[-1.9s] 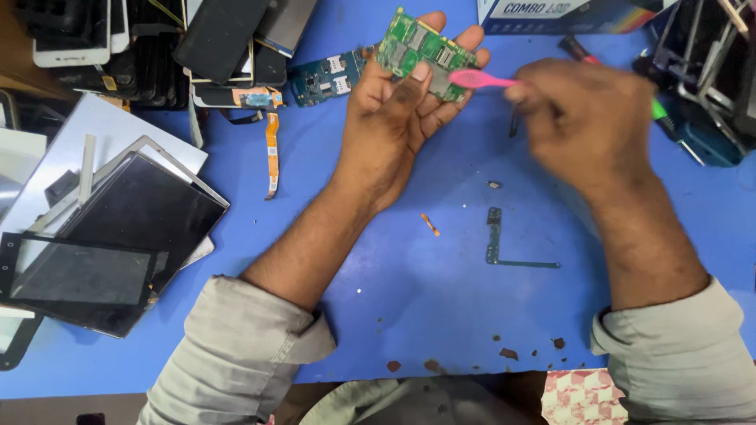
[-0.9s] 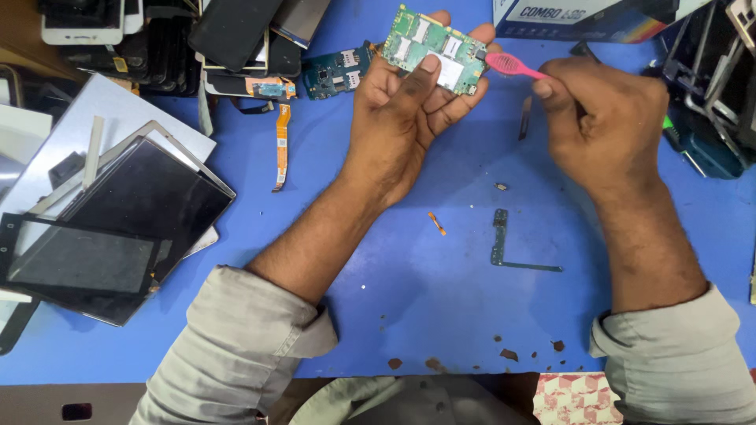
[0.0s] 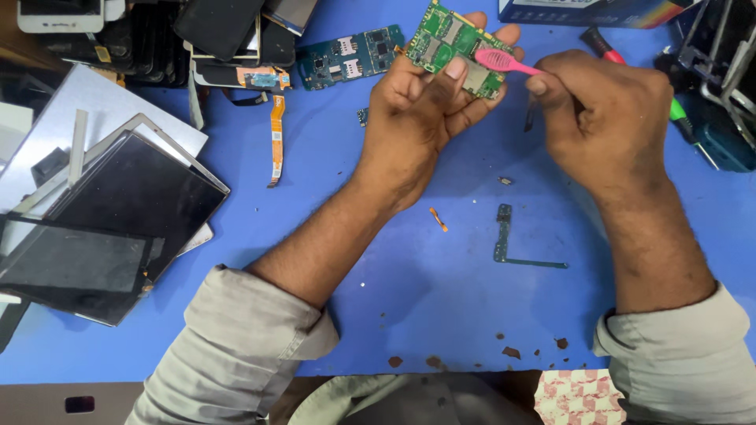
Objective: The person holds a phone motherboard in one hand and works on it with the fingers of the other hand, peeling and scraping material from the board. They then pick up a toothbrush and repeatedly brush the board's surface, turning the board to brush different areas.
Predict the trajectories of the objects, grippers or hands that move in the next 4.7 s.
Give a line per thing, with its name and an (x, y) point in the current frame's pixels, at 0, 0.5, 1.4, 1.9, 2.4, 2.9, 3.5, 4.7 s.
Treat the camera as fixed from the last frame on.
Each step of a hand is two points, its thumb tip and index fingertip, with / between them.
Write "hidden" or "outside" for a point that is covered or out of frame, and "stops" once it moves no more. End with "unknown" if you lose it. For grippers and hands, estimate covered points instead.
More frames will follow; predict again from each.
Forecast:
green phone motherboard: (459, 50) (453, 45) (464, 46) (472, 41) (471, 43) (467, 73) (449, 76) (439, 76)
pink toothbrush: (529, 71) (537, 69) (504, 86) (533, 62) (506, 80) (532, 66) (474, 110) (520, 76)
left hand: (458, 61)/(473, 32) (445, 50)/(465, 17) (424, 44)/(471, 9) (440, 55)/(467, 13) (441, 56)/(467, 23) (444, 52)/(472, 33) (390, 29)/(480, 18) (367, 25)/(468, 18)
right hand: (532, 76)/(543, 84) (535, 71)/(542, 81) (506, 81)/(522, 92) (527, 72)/(530, 85) (510, 72)/(526, 87) (525, 71)/(534, 86) (484, 110)/(497, 108) (513, 86)/(520, 87)

